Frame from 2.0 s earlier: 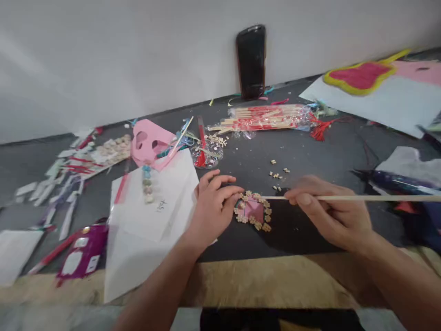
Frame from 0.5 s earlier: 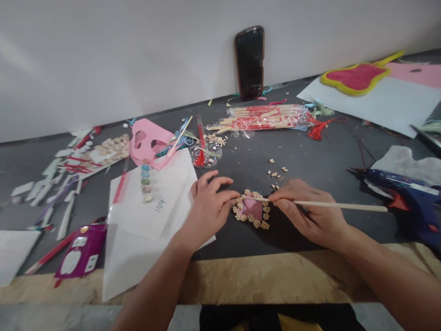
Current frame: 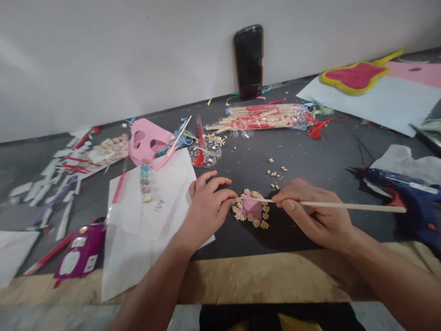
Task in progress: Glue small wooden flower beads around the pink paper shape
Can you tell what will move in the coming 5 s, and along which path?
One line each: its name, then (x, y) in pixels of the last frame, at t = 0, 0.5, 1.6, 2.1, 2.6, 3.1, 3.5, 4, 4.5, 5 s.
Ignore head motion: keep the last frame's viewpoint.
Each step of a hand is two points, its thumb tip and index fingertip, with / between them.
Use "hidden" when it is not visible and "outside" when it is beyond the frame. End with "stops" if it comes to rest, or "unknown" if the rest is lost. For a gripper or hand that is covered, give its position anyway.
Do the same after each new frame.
long wooden stick: (329, 205) (321, 213) (320, 214) (313, 218) (311, 216) (311, 216) (316, 215) (318, 213) (309, 214) (321, 211)
left hand: (231, 197)/(237, 198) (228, 201)/(232, 203) (227, 198)/(231, 202) (226, 199)/(231, 202) (224, 198)/(230, 200) (227, 202)/(231, 202) (227, 202)/(231, 203) (230, 207)/(232, 210) (229, 203)/(231, 208) (232, 218)/(227, 213)
right hand: (283, 201)/(274, 204) (278, 210)/(269, 213) (278, 209)/(266, 210) (273, 216)/(262, 218) (274, 214)/(263, 216) (274, 214)/(263, 217) (277, 213)/(265, 217) (277, 211)/(264, 213) (273, 211)/(262, 212) (283, 211)/(271, 216)

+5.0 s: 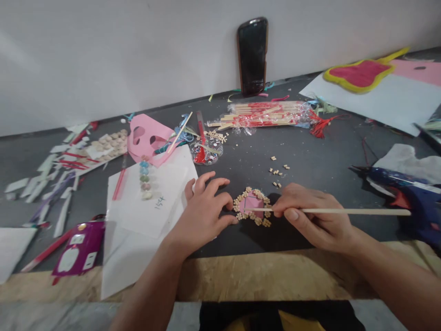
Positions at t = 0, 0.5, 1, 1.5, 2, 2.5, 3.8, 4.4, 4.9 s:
long wooden stick: (328, 211) (330, 208) (329, 205) (337, 202) (344, 202) (361, 203) (366, 209) (366, 208) (365, 201)
left hand: (234, 216)/(229, 211) (234, 212)/(229, 211) (234, 211)/(230, 211) (235, 215)/(229, 213) (239, 219)/(228, 213) (254, 227)/(246, 205) (253, 221)/(253, 210) (252, 220)/(251, 215) (261, 227)/(256, 215)
right hand: (287, 210)/(276, 215) (288, 207)/(278, 213) (288, 206)/(279, 214) (296, 205)/(287, 213) (303, 206)/(295, 218) (314, 206)/(307, 223) (312, 215)/(306, 230) (310, 213)/(304, 228) (308, 202)/(299, 213)

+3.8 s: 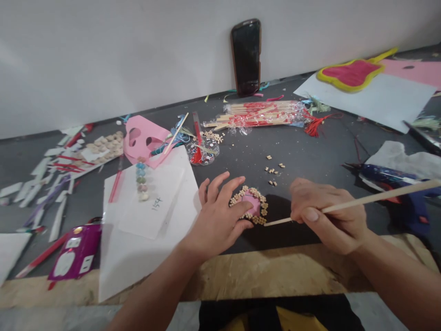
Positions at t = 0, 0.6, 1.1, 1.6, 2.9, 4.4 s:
long wooden stick: (355, 203) (355, 202) (354, 195) (348, 191) (349, 190) (330, 183)
left hand: (250, 219)/(250, 209) (249, 218)/(248, 214) (258, 225)/(253, 213) (259, 226)/(253, 213) (260, 222)/(255, 213) (251, 210)/(244, 187)
right hand: (305, 211)/(300, 226) (303, 209)/(298, 224) (302, 199)/(293, 210) (300, 195)/(295, 208) (299, 192)/(295, 206) (293, 182)/(285, 187)

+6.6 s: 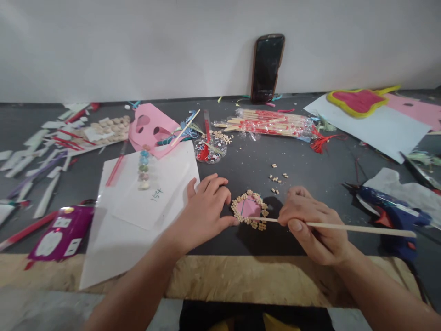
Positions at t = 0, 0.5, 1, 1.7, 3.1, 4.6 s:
long wooden stick: (329, 226) (336, 231) (353, 224) (349, 209) (334, 202) (360, 203)
left hand: (234, 217)/(225, 205) (234, 217)/(226, 206) (235, 217)/(225, 206) (235, 217)/(226, 206) (234, 204)/(228, 202) (253, 224)/(252, 209)
right hand: (290, 221)/(282, 226) (294, 225)/(283, 230) (306, 217)/(295, 222) (304, 203)/(294, 208) (298, 195)/(289, 201) (312, 195)/(304, 206)

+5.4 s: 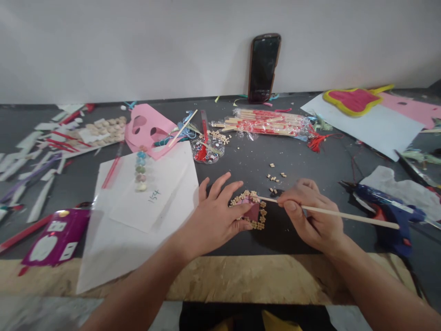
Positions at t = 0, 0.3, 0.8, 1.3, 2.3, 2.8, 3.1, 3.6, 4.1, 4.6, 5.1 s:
long wooden stick: (327, 211) (340, 209) (351, 208) (340, 209) (357, 209) (347, 207) (346, 205) (353, 205) (381, 197) (310, 183) (331, 186)
left hand: (251, 224)/(251, 207) (250, 222)/(252, 204) (250, 222)/(252, 204) (250, 223)/(250, 206) (251, 223)/(249, 207) (251, 223)/(250, 208) (251, 223)/(250, 208) (250, 223)/(251, 207) (244, 213)/(247, 205) (254, 198)/(260, 192) (259, 192)/(262, 192)
right hand: (287, 202)/(281, 205) (298, 199)/(289, 203) (303, 199)/(295, 205) (295, 201)/(290, 207) (309, 201)/(304, 212) (302, 200)/(298, 210) (303, 198)/(296, 207) (307, 197)/(300, 207) (345, 193)/(326, 208) (306, 186)/(300, 179) (296, 186)/(285, 179)

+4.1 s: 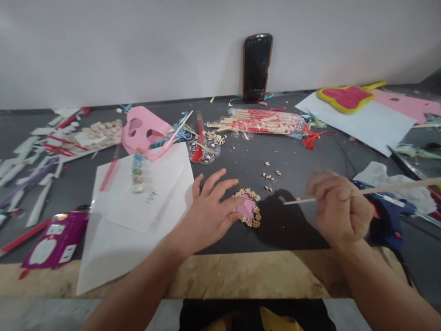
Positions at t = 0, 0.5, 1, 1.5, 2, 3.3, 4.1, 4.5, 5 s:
long wooden stick: (364, 191) (302, 180) (320, 182) stops
left hand: (239, 211)/(243, 203) (249, 196)/(255, 190) (254, 191)/(257, 190) (256, 189)/(263, 181) (259, 187)/(265, 178) (236, 176)/(239, 174) (261, 188)/(261, 187) (263, 190)/(267, 186) (255, 188)/(259, 180)
right hand: (333, 188)/(316, 203) (300, 183)/(294, 177) (288, 183)/(278, 177) (267, 181)/(266, 191) (298, 165)/(299, 177) (316, 177)/(325, 194) (270, 186)/(265, 189) (271, 182)/(269, 192) (339, 161)/(344, 185)

